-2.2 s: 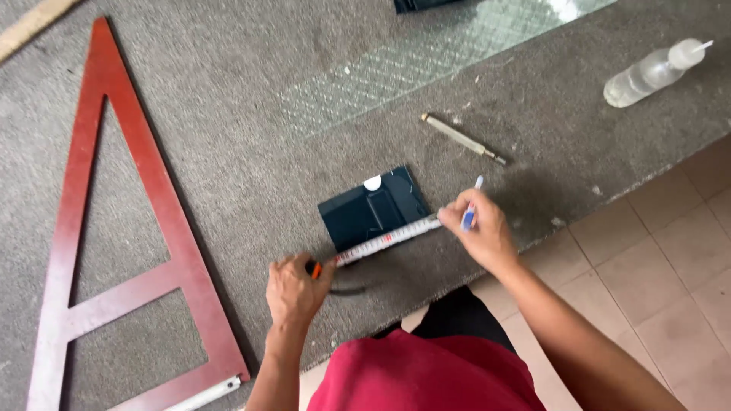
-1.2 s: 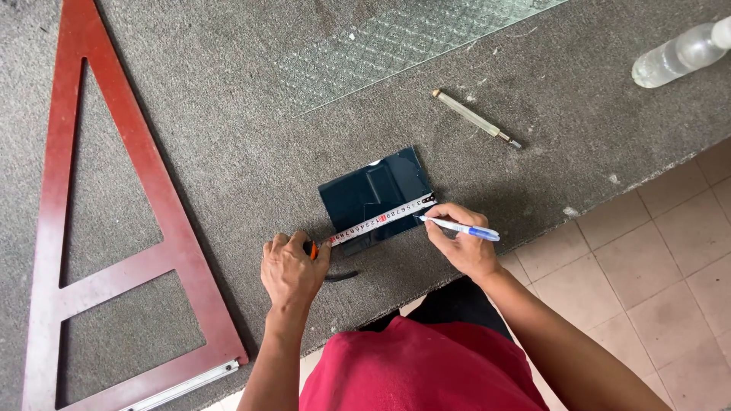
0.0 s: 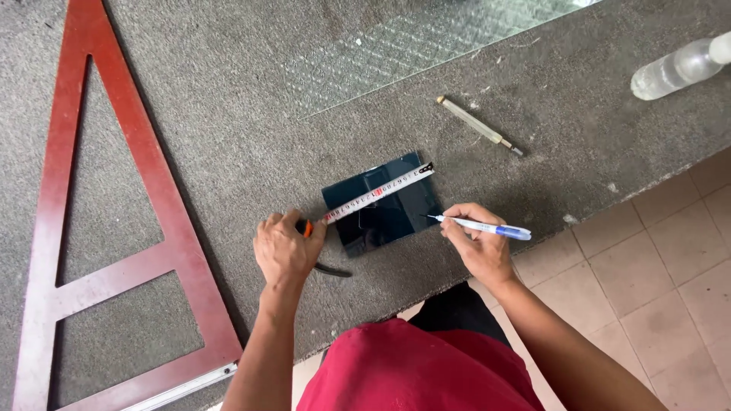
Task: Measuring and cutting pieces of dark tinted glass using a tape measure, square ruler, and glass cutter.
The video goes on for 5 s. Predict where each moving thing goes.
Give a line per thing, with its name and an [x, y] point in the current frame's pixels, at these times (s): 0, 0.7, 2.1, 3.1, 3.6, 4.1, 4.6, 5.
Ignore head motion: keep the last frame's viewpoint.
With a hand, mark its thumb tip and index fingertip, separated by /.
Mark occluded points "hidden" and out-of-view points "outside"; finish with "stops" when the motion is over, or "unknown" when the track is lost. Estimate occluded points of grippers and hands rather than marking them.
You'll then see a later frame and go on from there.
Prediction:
black and orange tape measure: [302, 228] [296, 215] hidden [549, 139] stops
blue and white marker pen: [482, 226] [439, 200] [541, 69] [552, 84] stops
pen-shaped glass cutter: [480, 126] [480, 126] [480, 126] [551, 160] [464, 239] [436, 242] [437, 232] [437, 234]
red triangular square ruler: [114, 279] [114, 279] [114, 279] [183, 238] [220, 216] [290, 158] [289, 149] [286, 158]
left hand: [319, 225]/[302, 224] [314, 211]/[296, 208] [530, 190]/[484, 208] unknown
right hand: [445, 224]/[444, 217] [412, 191]/[413, 186] [535, 91]/[552, 73] [534, 163]/[547, 125] [449, 248]/[448, 245] [411, 262]/[412, 258] [410, 251]/[410, 248] [409, 250]/[410, 249]

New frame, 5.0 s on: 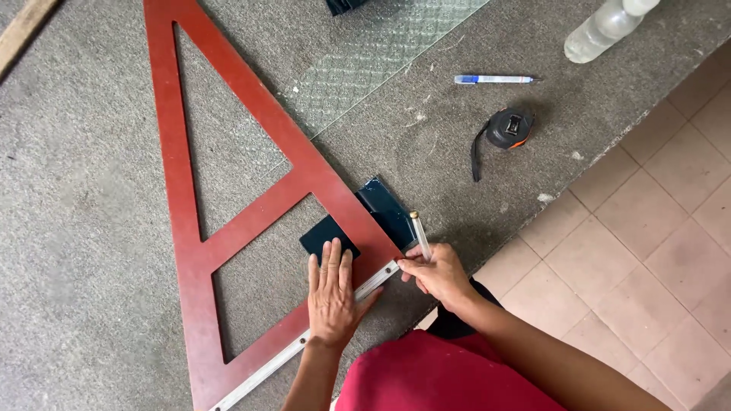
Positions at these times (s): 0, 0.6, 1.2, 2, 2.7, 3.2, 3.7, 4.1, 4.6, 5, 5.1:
dark tinted glass pane: [358, 229] [358, 229] [358, 229] [358, 229] [358, 229] [358, 229] [344, 233] [384, 240] [443, 261] [445, 263] [435, 263]
pen-shaped glass cutter: [423, 242] [441, 228] [441, 200] [393, 202] [431, 239] [440, 140] [426, 132] stops
red triangular square ruler: [256, 219] [247, 218] [233, 219] [229, 222] [231, 219] [235, 232] [167, 302] stops
left hand: [380, 290]/[347, 252] [375, 285]/[346, 249] [378, 286]/[347, 233] [380, 285]/[344, 230] [380, 281]/[345, 224] [350, 306]/[310, 292] [297, 336]/[271, 323] [363, 255]/[342, 255] [451, 206]/[426, 167] [456, 206]/[435, 163] [455, 211]/[443, 166]
right hand: [402, 264]/[403, 262] [422, 240]/[416, 256] [406, 212]/[401, 199] [359, 203]/[357, 199] [393, 238]/[402, 242] [427, 143]/[425, 148] [377, 206]/[382, 185] [419, 214]/[429, 231] [501, 266]/[474, 271] [505, 270]/[477, 290] [497, 267]/[470, 284]

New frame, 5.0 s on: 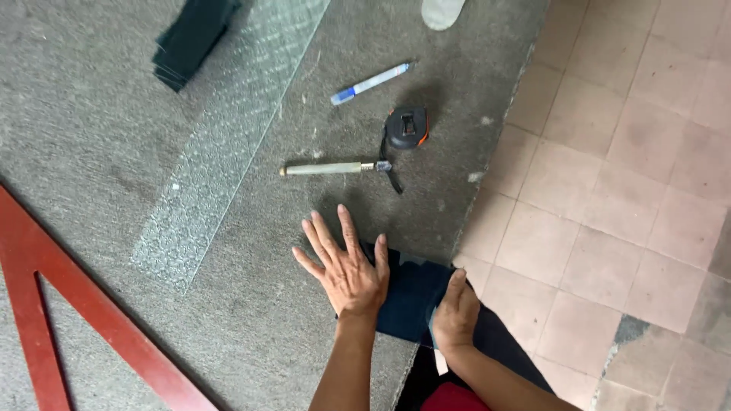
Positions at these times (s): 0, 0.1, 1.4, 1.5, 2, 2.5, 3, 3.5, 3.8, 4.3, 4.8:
dark tinted glass pane: [400, 295] [391, 298] [315, 312] stops
pen-shaped glass cutter: [335, 169] [335, 169] [335, 169] [335, 169] [335, 169] [335, 169] [335, 169] [335, 169] [335, 169] [335, 173] [378, 222]
red triangular square ruler: [120, 405] [120, 405] outside outside outside [195, 381] [199, 371] [193, 365] [187, 369] [187, 377] [187, 378]
left hand: [380, 239]/[338, 210] [381, 244]/[347, 210] outside outside outside [353, 407]/[296, 399] [351, 404]/[295, 401] [349, 404]/[293, 404] [356, 384]/[294, 378] [363, 349]/[312, 350] [359, 349]/[313, 350]
right hand: [457, 275]/[444, 303] [449, 274]/[436, 298] [366, 288]/[356, 273] [354, 285]/[348, 271] [363, 332]/[364, 324] [373, 338]/[383, 331] [366, 332]/[380, 336] [363, 332]/[377, 338] [363, 329]/[375, 332] [340, 202]/[335, 179] [344, 260]/[342, 259]

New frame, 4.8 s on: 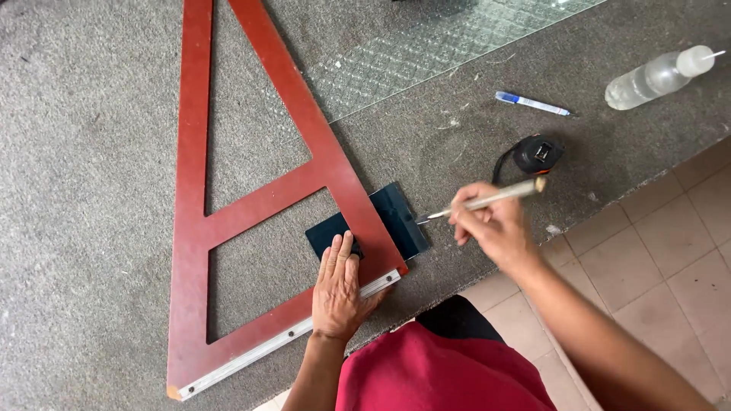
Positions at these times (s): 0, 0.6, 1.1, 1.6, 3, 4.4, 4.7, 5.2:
dark tinted glass pane: [368, 234] [368, 234] [368, 234] [368, 234] [351, 236] [429, 273] [438, 275] [400, 260]
pen-shaped glass cutter: [484, 201] [452, 221] [404, 215] [395, 217] [446, 141] stops
red triangular square ruler: [263, 202] [260, 197] [230, 208] [217, 213] [129, 273] [160, 273] stops
left hand: [389, 283]/[357, 257] [385, 285]/[357, 236] [382, 284]/[352, 236] [384, 285]/[352, 234] [256, 354]/[226, 341] [469, 231]/[467, 186] [478, 254]/[472, 232] [392, 203]/[372, 233]
right hand: [453, 206]/[450, 204] [422, 217]/[421, 218] [375, 210]/[379, 212] [362, 211]/[368, 212] [379, 211]/[387, 191] [488, 295]/[462, 292] [516, 290]/[478, 305] [447, 233]/[444, 257]

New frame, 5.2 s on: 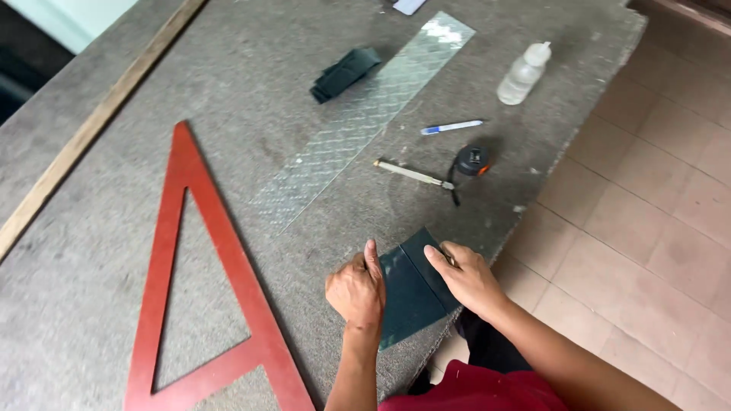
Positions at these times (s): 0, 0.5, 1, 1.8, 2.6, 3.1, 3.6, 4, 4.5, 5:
dark tinted glass pane: [405, 291] [418, 281] [423, 263] [393, 243] [385, 230] [389, 223] [392, 225] [395, 229] [396, 217] [399, 234]
clear plastic bottle with nozzle: [523, 75] [523, 75] [523, 75] [520, 79] [456, 170] [448, 176] [420, 185] [492, 68] [509, 68] [509, 68]
left hand: [374, 244]/[371, 276] [368, 242]/[382, 273] [368, 231]/[385, 264] [373, 228]/[374, 257] [368, 221]/[366, 254] [372, 213]/[372, 243] [384, 213]/[370, 235] [366, 225]/[374, 249] [369, 212]/[371, 242] [385, 220]/[373, 241]
right hand: [430, 250]/[440, 272] [424, 224]/[436, 255] [411, 211]/[409, 237] [507, 95]/[542, 58] [469, 182]/[443, 155] [463, 187]/[437, 158] [432, 198]/[418, 169] [481, 85]/[501, 49] [475, 121]/[475, 95] [396, 231]/[381, 182]

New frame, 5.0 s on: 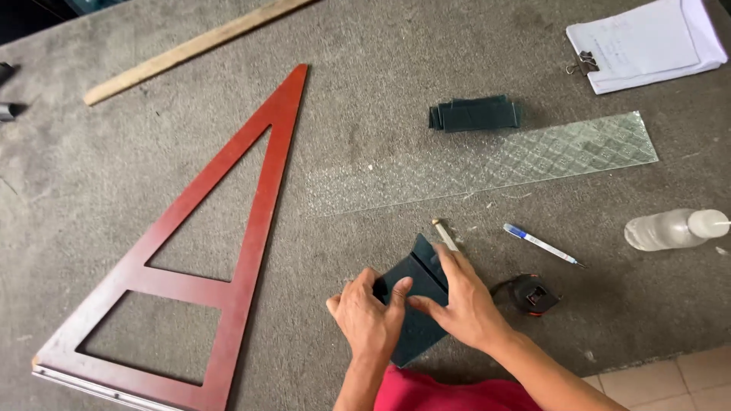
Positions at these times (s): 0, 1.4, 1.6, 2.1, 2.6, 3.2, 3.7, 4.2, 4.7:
dark tinted glass pane: [413, 304] [392, 306] [385, 308] [375, 308] [382, 311] [385, 313] [374, 323] stops
black and orange tape measure: [533, 295] [533, 295] [533, 295] [533, 295] [533, 295] [533, 291] [417, 394] outside [304, 351]
blue and white marker pen: [540, 243] [540, 243] [540, 243] [540, 243] [533, 235] [556, 289] [445, 390] outside [456, 354]
narrow dark glass strip: [432, 260] [495, 147] [479, 111] [470, 116] [482, 111] [482, 111] [482, 111] [482, 111] hidden
left hand: [410, 282]/[385, 292] [392, 285]/[370, 287] [389, 296]/[367, 287] [379, 315]/[346, 294] [374, 322]/[339, 294] [388, 325]/[368, 302] outside/[426, 367] outside [325, 357]/[307, 345]
right hand: [411, 302]/[435, 244] [476, 158]/[488, 132] [472, 132]/[472, 99] [473, 136]/[465, 105] [545, 240]/[552, 233] [523, 308]/[545, 272] outside/[441, 375] outside [438, 350]/[443, 340]

